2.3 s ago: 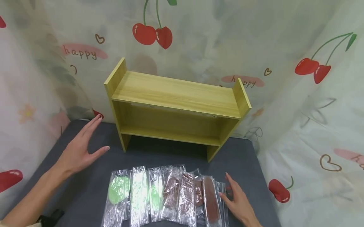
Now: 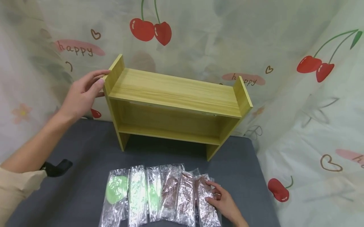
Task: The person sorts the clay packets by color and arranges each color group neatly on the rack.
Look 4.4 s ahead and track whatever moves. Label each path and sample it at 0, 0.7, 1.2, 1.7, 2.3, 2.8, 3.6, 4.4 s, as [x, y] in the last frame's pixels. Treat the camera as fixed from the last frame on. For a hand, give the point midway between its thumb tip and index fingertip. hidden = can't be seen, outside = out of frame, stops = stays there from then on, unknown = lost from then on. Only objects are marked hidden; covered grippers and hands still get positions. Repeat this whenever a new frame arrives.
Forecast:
brown clay packet: [207, 200] [204, 189] [199, 182] [197, 174] [194, 161] [200, 147] [205, 96] [171, 82]
left hand: [111, 77] [116, 71] stops
right hand: [205, 187] [203, 178] [200, 172] [200, 164] [198, 155] [207, 138] [213, 92] [179, 80]

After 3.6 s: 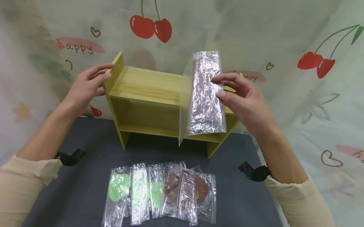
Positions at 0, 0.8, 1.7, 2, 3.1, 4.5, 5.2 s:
brown clay packet: [206, 92] [172, 79] [145, 79] [140, 77] [125, 79] stops
right hand: [214, 88] [180, 77] [153, 75] [148, 74] [136, 75] [154, 80] [174, 97]

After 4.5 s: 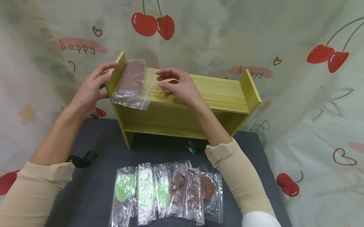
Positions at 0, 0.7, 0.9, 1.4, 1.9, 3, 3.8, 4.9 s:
right hand: [158, 80] [178, 97] [185, 102] [198, 114] [204, 130] [208, 164] [207, 183] [195, 188]

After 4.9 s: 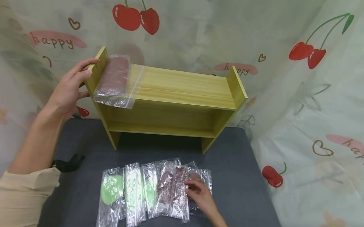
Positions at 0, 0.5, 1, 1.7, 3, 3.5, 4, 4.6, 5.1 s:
brown clay packet: [180, 192] [181, 191] [185, 185] [183, 174] [167, 143] [163, 124] [157, 104] [149, 84] [143, 76]
right hand: [185, 184] [185, 186] [190, 180] [187, 169] [174, 142] [171, 124] [166, 104] [157, 83] [150, 76]

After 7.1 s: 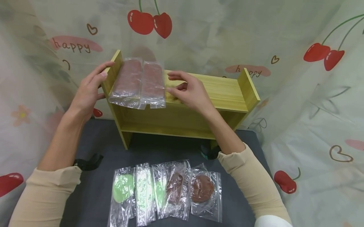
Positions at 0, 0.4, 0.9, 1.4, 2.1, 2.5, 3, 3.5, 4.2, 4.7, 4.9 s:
right hand: [168, 83] [178, 91] [187, 105] [190, 123] [192, 144] [191, 156] [190, 169] [188, 178] [183, 180] [182, 178] [178, 178]

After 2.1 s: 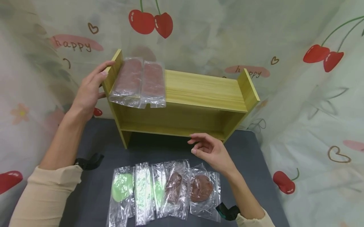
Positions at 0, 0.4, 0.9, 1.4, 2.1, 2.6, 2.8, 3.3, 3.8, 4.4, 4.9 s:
brown clay packet: [174, 187] [174, 187] [174, 187] [174, 187] [174, 187] [174, 187] [175, 187] [176, 188] [177, 188] [182, 178] [191, 167]
right hand: [191, 144] [191, 156] [190, 168] [187, 177] [182, 179] [181, 177] [178, 177] [176, 178] [177, 178] [184, 169] [195, 156]

